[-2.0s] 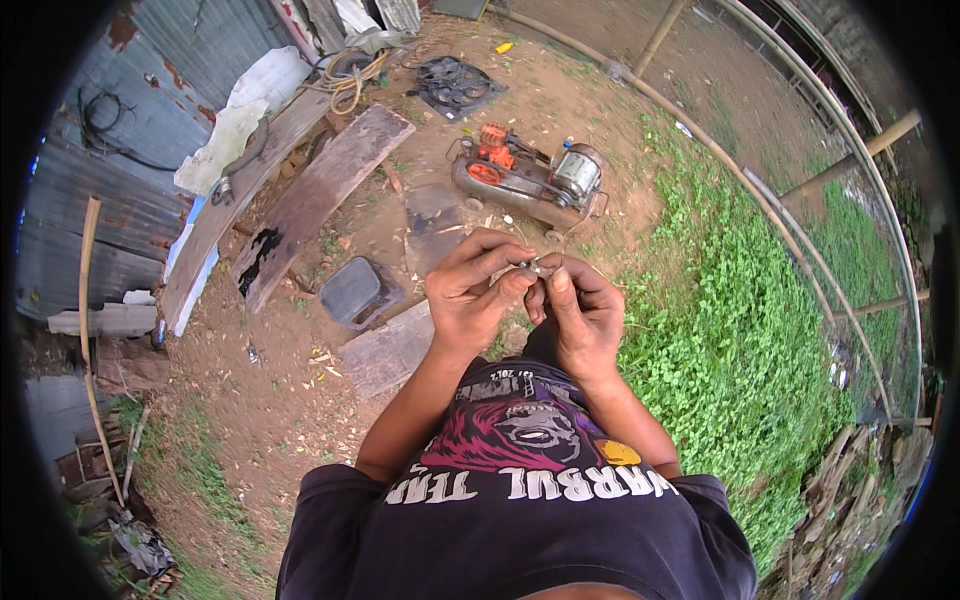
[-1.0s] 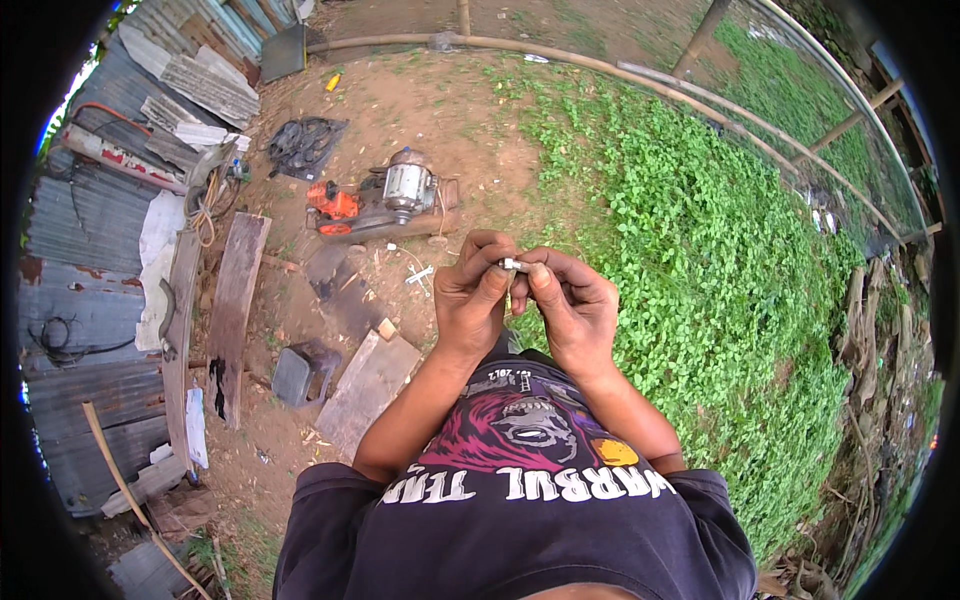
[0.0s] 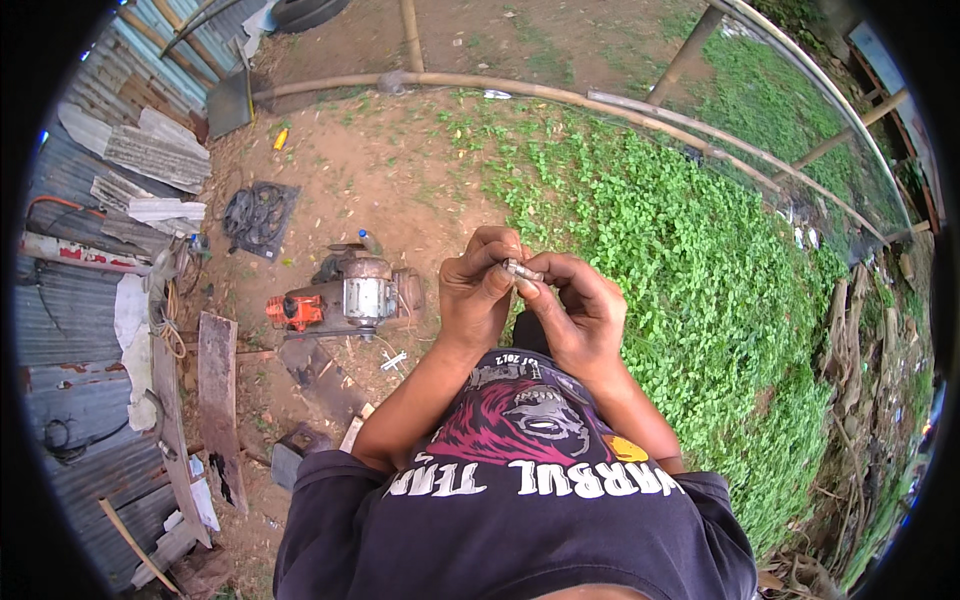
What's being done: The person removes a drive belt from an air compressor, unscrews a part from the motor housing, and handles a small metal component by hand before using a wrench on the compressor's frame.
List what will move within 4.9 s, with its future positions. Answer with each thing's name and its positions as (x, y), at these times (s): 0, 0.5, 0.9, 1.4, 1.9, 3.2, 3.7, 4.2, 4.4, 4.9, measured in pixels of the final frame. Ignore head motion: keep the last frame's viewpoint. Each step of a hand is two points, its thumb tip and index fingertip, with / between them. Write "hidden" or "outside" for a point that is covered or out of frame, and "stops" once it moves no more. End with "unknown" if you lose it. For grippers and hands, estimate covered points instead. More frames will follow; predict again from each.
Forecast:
small metal bolt with nut: (521, 270) (509, 118) (502, 53) (399, 42) (307, 59) (282, 93) (264, 130) (241, 164) (224, 175) (198, 182)
left hand: (503, 279)/(514, 254) (498, 128)/(502, 110) (495, 57)/(491, 45) (396, 44)/(396, 43) (305, 63)/(305, 62) (283, 94)/(282, 101) (269, 131)/(266, 137) (246, 159)/(244, 171) (225, 170)/(220, 183) (200, 180)/(199, 188)
right hand: (522, 286)/(530, 263) (525, 119)/(517, 122) (512, 52)/(512, 64) (405, 34)/(409, 46) (308, 38)/(326, 65) (285, 82)/(285, 88) (258, 124)/(267, 125) (233, 167)/(245, 152) (216, 182)/(228, 168) (189, 181)/(198, 178)

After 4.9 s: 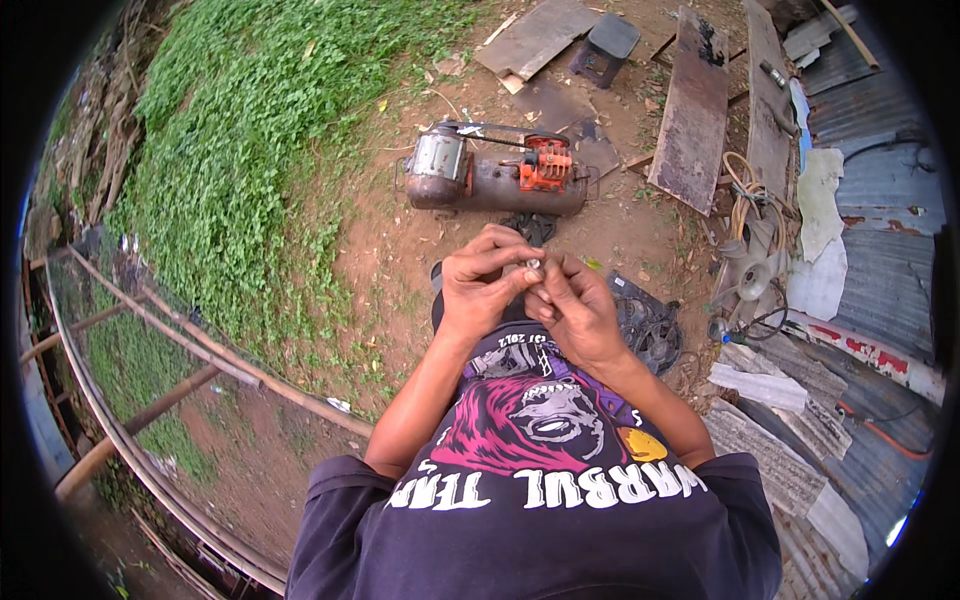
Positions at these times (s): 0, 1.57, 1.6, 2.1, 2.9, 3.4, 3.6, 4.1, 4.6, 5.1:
small metal bolt with nut: (534, 265) (423, 262) (422, 253) (425, 264) (453, 289) (442, 285) (445, 286) (444, 270) (437, 278) (439, 261)
left hand: (537, 275)/(535, 253) (414, 280)/(399, 264) (413, 276)/(397, 261) (421, 273)/(407, 251) (449, 300)/(435, 281) (438, 291)/(423, 277) (440, 295)/(425, 285) (438, 283)/(421, 271) (436, 287)/(424, 278) (437, 274)/(418, 263)
right hand: (554, 268)/(534, 273) (437, 267)/(423, 244) (438, 263)/(424, 239) (430, 265)/(444, 261) (454, 275)/(471, 275) (448, 298)/(449, 277) (457, 298)/(455, 279) (446, 287)/(445, 266) (444, 281)/(448, 265) (442, 273)/(445, 256)

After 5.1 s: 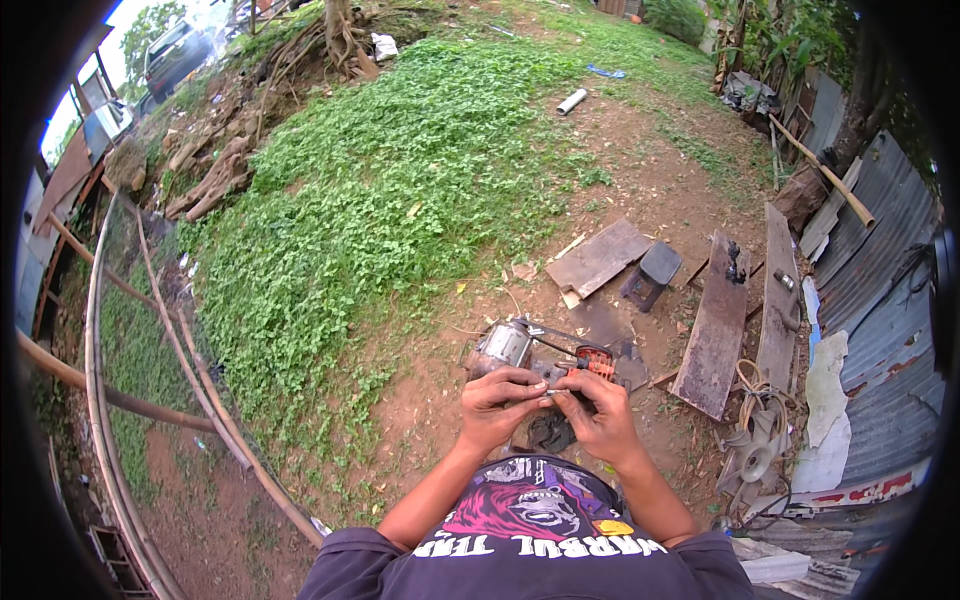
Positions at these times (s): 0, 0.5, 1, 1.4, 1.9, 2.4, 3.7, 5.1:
small metal bolt with nut: (555, 391) (554, 392) (555, 398) (564, 390) (581, 383) (576, 389) (519, 402) (513, 404)
left hand: (546, 403)/(541, 390) (548, 402)/(541, 388) (551, 404)/(546, 392) (556, 400)/(549, 388) (568, 393)/(568, 377) (565, 394)/(568, 383) (515, 404)/(518, 400) (515, 406)/(513, 399)
right hand: (558, 396)/(562, 388) (558, 397)/(563, 390) (563, 398)/(568, 400) (573, 396)/(571, 373) (589, 391)/(589, 378) (583, 396)/(584, 383) (524, 403)/(523, 402) (518, 403)/(518, 402)

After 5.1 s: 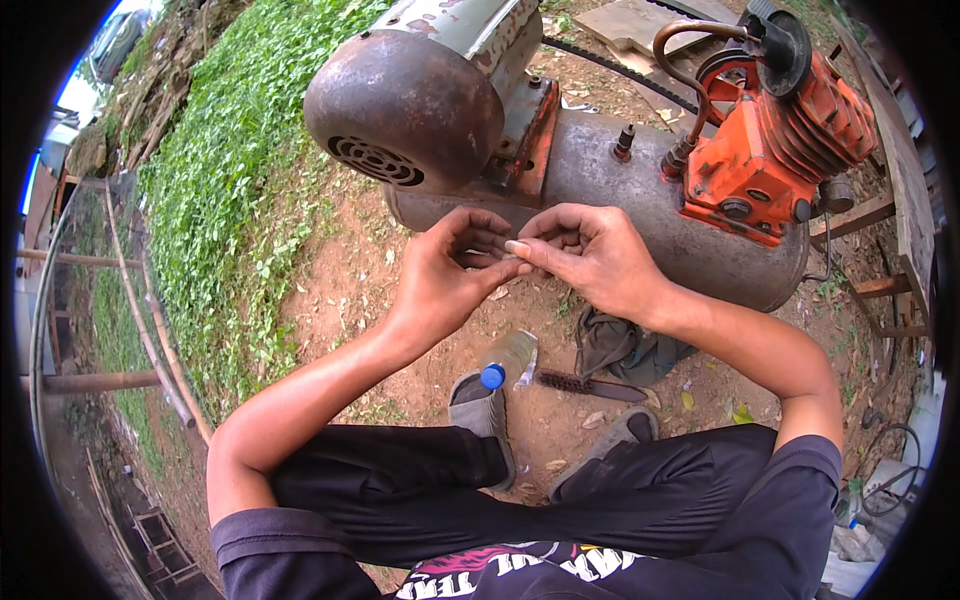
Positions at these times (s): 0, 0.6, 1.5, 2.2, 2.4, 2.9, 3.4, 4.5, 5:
small metal bolt with nut: (509, 252) (484, 190) hidden hidden hidden hidden hidden hidden hidden
left hand: (518, 260)/(512, 236) (482, 194)/(489, 192) (481, 176)/(474, 161) (479, 192)/(484, 187) (485, 190)/(489, 185) (485, 172)/(487, 167) stops
right hand: (525, 246)/(529, 245) (534, 168)/(536, 151) (554, 161)/(555, 146) (540, 138)/(537, 121) (540, 142)/(537, 124) (529, 140)/(521, 121) (521, 145)/(514, 130) stops

